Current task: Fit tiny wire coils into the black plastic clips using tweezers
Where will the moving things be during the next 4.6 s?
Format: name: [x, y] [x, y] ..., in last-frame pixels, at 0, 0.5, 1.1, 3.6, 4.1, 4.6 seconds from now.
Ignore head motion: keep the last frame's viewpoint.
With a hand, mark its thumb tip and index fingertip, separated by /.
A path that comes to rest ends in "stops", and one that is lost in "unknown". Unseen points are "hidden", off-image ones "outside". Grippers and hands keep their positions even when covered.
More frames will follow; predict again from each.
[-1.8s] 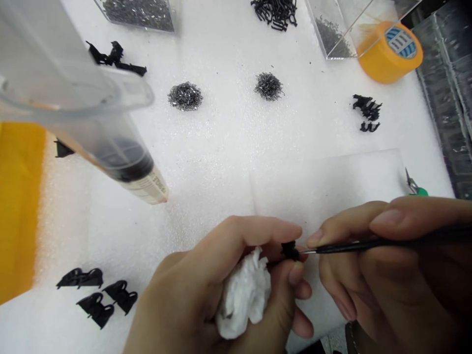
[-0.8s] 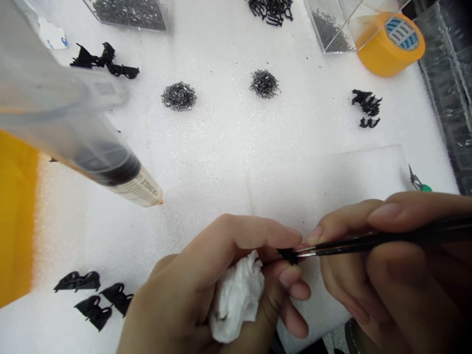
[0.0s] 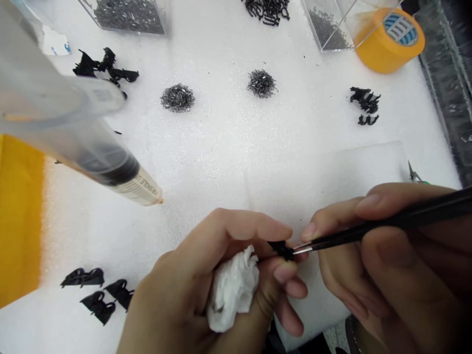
black tweezers: [391, 222] [390, 221] hidden hidden outside [285, 13]
left hand: [280, 278]/[293, 253] [288, 276]/[301, 247] [289, 274]/[303, 245] [43, 308]/[78, 246] [5, 323]/[90, 286] [222, 269]/[247, 264]
right hand: [374, 241]/[346, 202] [369, 236]/[337, 207] unknown

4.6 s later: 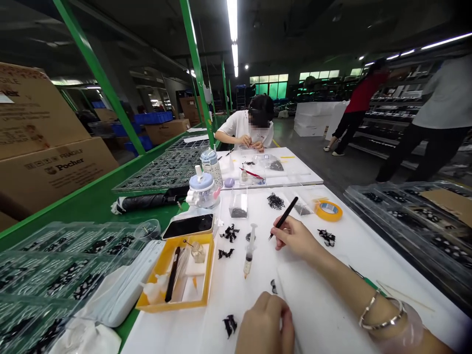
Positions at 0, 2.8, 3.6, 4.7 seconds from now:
black tweezers: [284, 216] [274, 219] stops
left hand: [277, 312]/[290, 318] [314, 321]/[317, 313] [297, 285]/[300, 282] [297, 289]/[300, 281]
right hand: [270, 222]/[269, 223] [260, 223]/[261, 225] stops

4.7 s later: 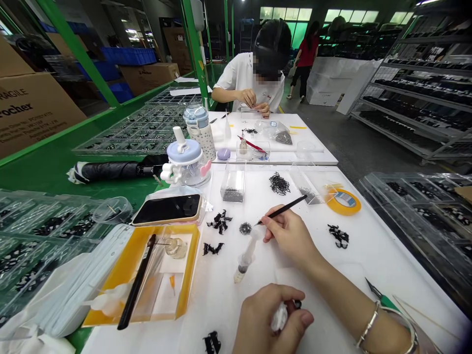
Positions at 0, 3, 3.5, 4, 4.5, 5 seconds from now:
black tweezers: [282, 210] [372, 293] [339, 256] [332, 266] stops
crumpled white tissue: [280, 318] hidden hidden hidden [290, 346] [293, 348]
black plastic clip: [296, 305] hidden hidden hidden [313, 322] [316, 324]
right hand: [263, 215]/[262, 219] [337, 303]/[334, 299] [323, 301]/[315, 292] [323, 292]/[315, 289] stops

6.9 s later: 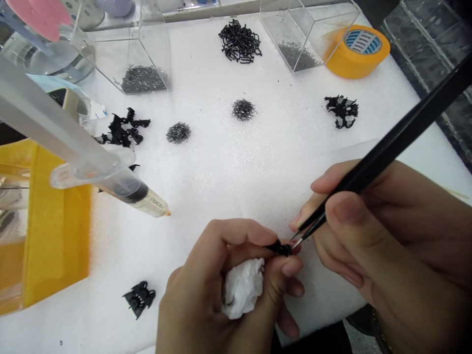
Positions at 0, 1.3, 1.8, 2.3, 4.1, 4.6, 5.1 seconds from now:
black tweezers: hidden hidden hidden hidden [204, 72] [201, 76] [215, 30]
left hand: [289, 250]/[276, 249] [293, 253]/[281, 250] [297, 251]/[275, 245] [140, 338]/[127, 285] unknown
right hand: [335, 215]/[310, 196] [320, 202]/[299, 191] [317, 220]/[309, 199] unknown

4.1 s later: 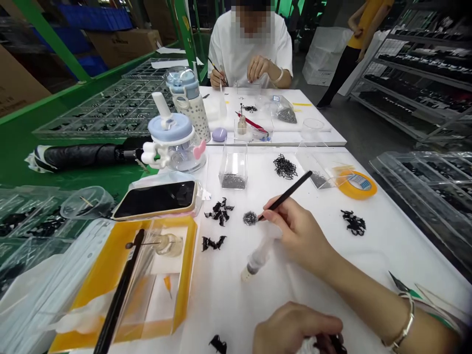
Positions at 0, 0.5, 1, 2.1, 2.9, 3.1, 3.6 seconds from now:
black tweezers: [285, 196] [285, 199] [300, 192] [423, 307] [413, 303] [416, 305] [396, 263]
black plastic clip: hidden hidden hidden [318, 291] [320, 292] [322, 294] [322, 300]
right hand: [267, 211]/[265, 211] [264, 213]/[264, 215] [285, 213]/[286, 219] [362, 300]/[371, 302] [354, 295]/[359, 296] [358, 294]/[363, 295] [363, 285]/[353, 277]

